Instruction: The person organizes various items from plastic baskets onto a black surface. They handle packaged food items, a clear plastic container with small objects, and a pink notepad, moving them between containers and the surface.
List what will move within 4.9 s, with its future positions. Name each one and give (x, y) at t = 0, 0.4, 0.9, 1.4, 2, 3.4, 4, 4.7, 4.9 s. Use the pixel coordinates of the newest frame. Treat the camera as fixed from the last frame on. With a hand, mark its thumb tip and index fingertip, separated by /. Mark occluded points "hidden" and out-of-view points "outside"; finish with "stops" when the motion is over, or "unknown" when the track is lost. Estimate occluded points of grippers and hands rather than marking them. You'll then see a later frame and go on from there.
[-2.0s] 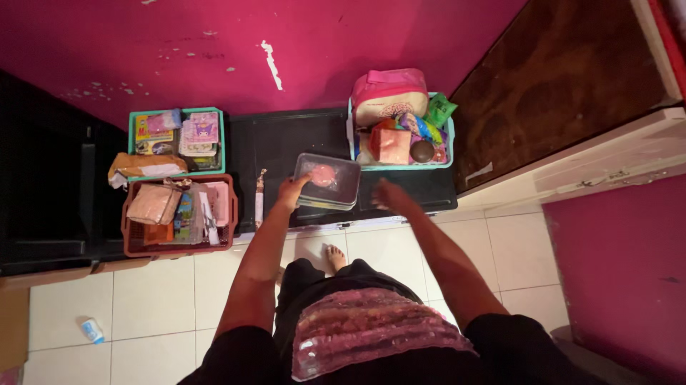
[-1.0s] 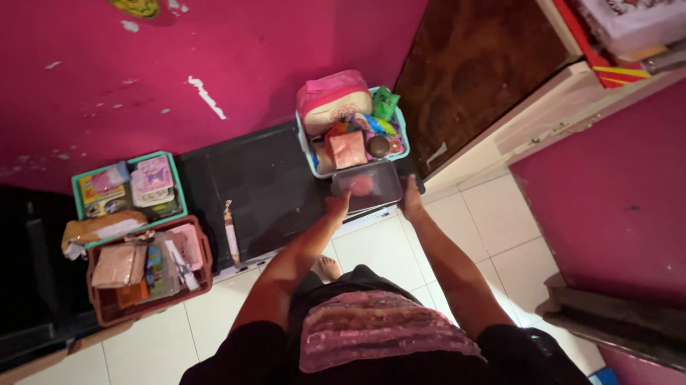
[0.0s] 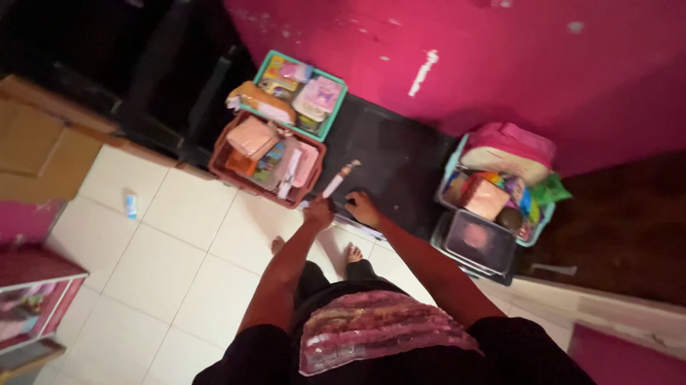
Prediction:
slim white and pink wrapped stick: (338, 181) (330, 151) (202, 147) (222, 153) (178, 151) (359, 143) (448, 173) (451, 181) (452, 185)
peach plastic-wrapped package: (252, 138) (252, 138) (252, 138) (250, 140) (206, 134) (379, 139) (506, 197) (537, 184) (537, 184)
long brown taped parcel: (263, 103) (263, 103) (263, 103) (264, 109) (268, 83) (387, 126) (525, 192) (496, 189) (523, 189)
left hand: (333, 214)/(330, 205) (308, 176)/(306, 173) (219, 143)/(231, 145) (234, 146)/(233, 156) (191, 147)/(193, 151) (366, 126)/(376, 130) (464, 182)/(459, 181) (464, 188)/(464, 180) (469, 193)/(469, 183)
right hand: (344, 204)/(345, 195) (318, 159)/(320, 160) (217, 128)/(219, 120) (270, 121)/(268, 107) (268, 108)/(267, 96) (391, 150)/(396, 130) (530, 215)/(539, 201) (523, 203)/(545, 187) (542, 220)/(558, 216)

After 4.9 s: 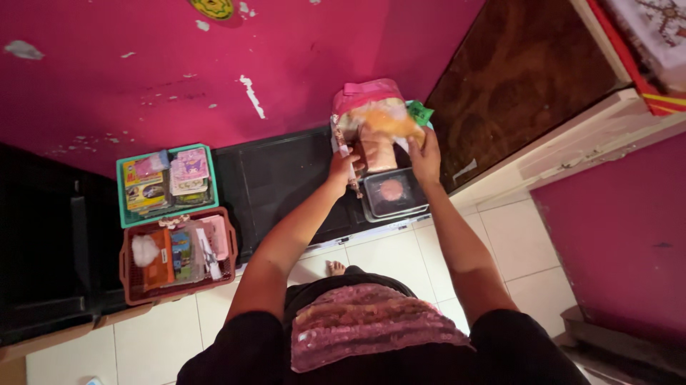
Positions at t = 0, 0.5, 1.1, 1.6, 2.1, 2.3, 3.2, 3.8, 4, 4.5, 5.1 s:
slim white and pink wrapped stick: (347, 158) (349, 156) (342, 130) (347, 129) (348, 138) (332, 128) (313, 124) stops
peach plastic-wrapped package: (377, 118) (377, 118) (377, 118) (385, 122) (386, 126) (386, 124) (366, 100) stops
long brown taped parcel: (390, 123) (411, 125) (401, 114) stops
orange zip pouch: (158, 259) (158, 259) (158, 259) (158, 259) (158, 259) (158, 259) (158, 259) (145, 272) (133, 274) (175, 284) (105, 284)
white cotton wad: (145, 250) (145, 250) (145, 250) (145, 250) (145, 250) (145, 250) (145, 250) (145, 250) (145, 250) (159, 267) (87, 290)
left hand: (358, 156)/(353, 148) (352, 150)/(355, 148) (343, 149)/(334, 131) (352, 153)/(347, 138) (351, 151)/(348, 144) (345, 149)/(346, 142) (156, 273)/(157, 269) (148, 294)/(148, 288) (118, 288)/(143, 283) (156, 280)/(159, 277) (86, 301)/(73, 299)
right hand: (411, 139)/(419, 127) (400, 153)/(409, 139) (349, 153)/(354, 143) (346, 145)/(351, 133) (337, 149)/(348, 135) (342, 149)/(357, 134) (190, 238)/(185, 238) (150, 277)/(136, 273) (132, 272)/(124, 270) (159, 282)/(132, 292) (169, 224)/(162, 210)

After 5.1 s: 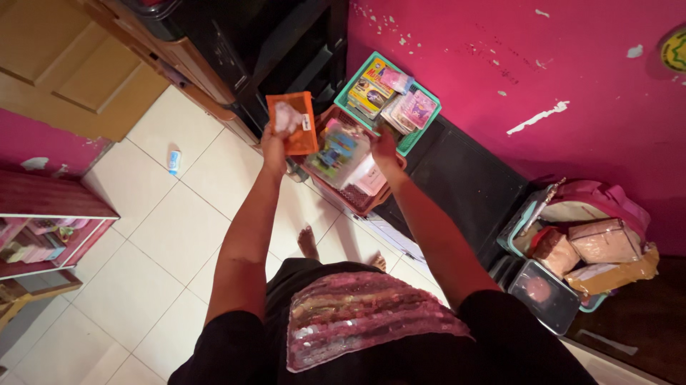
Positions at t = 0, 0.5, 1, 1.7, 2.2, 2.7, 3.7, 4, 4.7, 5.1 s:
orange zip pouch: (293, 123) (306, 126) (323, 129) (340, 167) (345, 175) (358, 159) stops
white cotton wad: (286, 118) (301, 119) (320, 120) (304, 148) (323, 146) (461, 200) hidden hidden hidden hidden
long flat white packet: (359, 173) (353, 175) (373, 125) (340, 148) (347, 169) stops
pink and cream zip bag: (596, 203) (596, 203) (596, 203) (596, 203) (596, 203) (596, 203) (599, 231) (606, 227) (643, 238) (613, 223)
left hand: (288, 131)/(281, 117) (301, 136)/(296, 121) (318, 136)/(314, 119) (301, 137)/(294, 132) (316, 144)/(315, 133) (459, 176)/(463, 167) (553, 219)/(556, 211) (567, 209)/(570, 204) (607, 226)/(606, 213) (595, 216)/(596, 209)
right hand: (370, 139)/(376, 126) (369, 162)/(368, 151) (373, 148)/(374, 145) (351, 167)/(351, 163) (359, 171)/(365, 152) (462, 188)/(462, 179) (578, 215)/(580, 218) (581, 214)/(584, 209) (624, 227)/(635, 223) (667, 231)/(677, 233)

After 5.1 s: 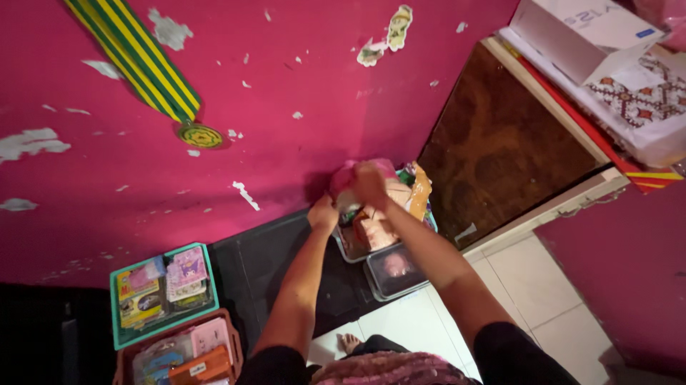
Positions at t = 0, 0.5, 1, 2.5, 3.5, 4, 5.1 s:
peach plastic-wrapped package: (397, 195) (397, 195) (397, 195) (397, 195) (406, 229) (391, 230) (401, 234)
long brown taped parcel: (420, 192) (420, 192) (420, 192) (420, 192) (435, 194) (378, 200) (365, 212)
white cotton wad: hidden (388, 158) (437, 186) (437, 186) (437, 186) hidden hidden
left hand: (335, 202)/(332, 198) (351, 212)/(347, 193) (356, 210)/(359, 192) (392, 190)/(380, 186) (419, 242)/(412, 207) (380, 215)/(359, 207) (387, 255)/(392, 248)
right hand: (349, 178)/(353, 172) (396, 159)/(399, 147) (351, 211)/(346, 198) (392, 194)/(391, 182) (431, 200)/(443, 200) (385, 216)/(388, 190) (408, 232)/(412, 226)

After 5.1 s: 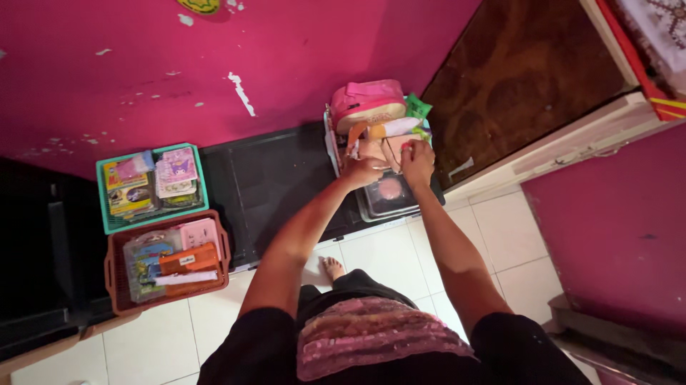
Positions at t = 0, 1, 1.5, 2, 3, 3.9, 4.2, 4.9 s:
peach plastic-wrapped package: (401, 152) (288, 212) stops
orange zip pouch: (189, 262) (187, 273) (172, 245) (205, 270) (198, 286) (68, 371) stops
clear crayon case with cartoon label: (150, 264) (150, 264) (150, 264) (155, 272) (134, 236) (124, 264) (119, 265) (109, 265)
left hand: (382, 172)/(388, 166) (152, 291)/(151, 289) (178, 262)/(183, 267) (159, 289)/(123, 310) (184, 285)/(187, 288) (87, 301)/(91, 283) (81, 302)/(79, 287) (73, 304)/(71, 290)
right hand: (410, 149)/(415, 144) (208, 264)/(201, 251) (185, 237)/(177, 228) (178, 249)/(164, 242) (133, 204)/(138, 204) (76, 228)/(84, 230) (78, 229)/(84, 231) (75, 220)/(75, 229)

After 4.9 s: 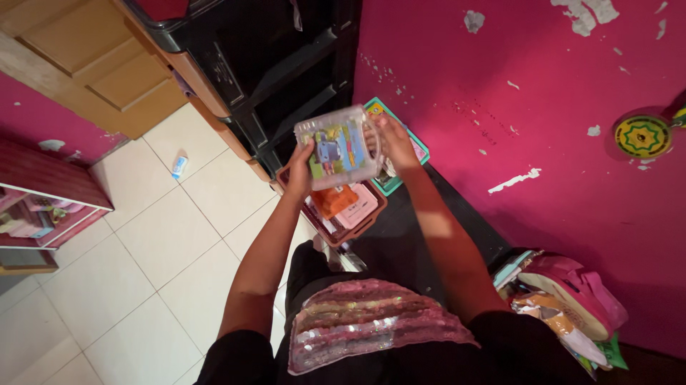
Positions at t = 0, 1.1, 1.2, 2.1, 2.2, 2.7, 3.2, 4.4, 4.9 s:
clear crayon case with cartoon label: (338, 149) (335, 124) (330, 126) (333, 165) (331, 166) (348, 170) (386, 183) (417, 241) (435, 221)
bunch of crayons: hidden hidden hidden (356, 164) (355, 164) (373, 169) (412, 188) (413, 240) (433, 246)
left hand: (310, 142)/(314, 132) (370, 134)/(337, 109) (367, 133)/(341, 107) (283, 160)/(288, 153) (281, 163)/(287, 155) (293, 153)/(298, 154) (345, 161)/(349, 160) (376, 226)/(378, 233) (393, 225)/(391, 222)
right hand: (384, 123)/(372, 123) (365, 147)/(365, 139) (362, 142)/(360, 134) (390, 176)/(384, 177) (389, 176)/(384, 178) (400, 184)/(395, 184) (443, 202)/(427, 203) (453, 197)/(453, 199) (491, 187)/(497, 184)

